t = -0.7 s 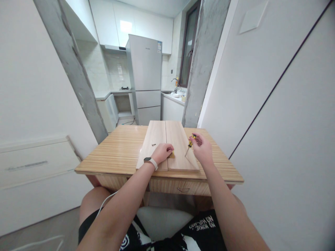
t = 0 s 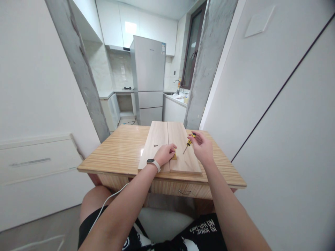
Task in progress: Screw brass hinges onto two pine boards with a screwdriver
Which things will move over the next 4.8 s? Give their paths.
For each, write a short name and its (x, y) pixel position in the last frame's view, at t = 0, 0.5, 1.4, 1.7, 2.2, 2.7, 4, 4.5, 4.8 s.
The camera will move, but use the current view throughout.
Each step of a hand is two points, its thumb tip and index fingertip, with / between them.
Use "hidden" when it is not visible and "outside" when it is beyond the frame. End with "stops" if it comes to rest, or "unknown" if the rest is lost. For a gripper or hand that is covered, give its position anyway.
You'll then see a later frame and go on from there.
yellow and black screwdriver: (189, 143) (180, 140) (178, 139) stops
left hand: (174, 153)/(177, 150) (174, 153)/(177, 150) (174, 153)/(177, 149) (174, 153)/(177, 150) (174, 153)/(177, 150) (174, 153)/(177, 151) (158, 151)/(157, 143) stops
right hand: (190, 137)/(191, 132) (182, 133)/(183, 130) (175, 132)/(179, 130) (176, 130)/(174, 127) (175, 131)/(176, 129) (176, 132)/(174, 127) (177, 132)/(175, 128) (175, 132)/(177, 129) (176, 132)/(174, 128)

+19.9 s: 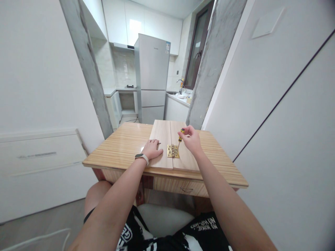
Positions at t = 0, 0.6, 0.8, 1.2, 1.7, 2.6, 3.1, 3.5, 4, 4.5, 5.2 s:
right hand: (178, 132)/(182, 131) (180, 131)/(177, 127) (179, 131)/(177, 128) (177, 133)/(182, 132) (181, 131)/(178, 128) (179, 132)/(180, 129) (179, 132)/(177, 129) (178, 133)/(181, 130) (178, 133)/(177, 128) stops

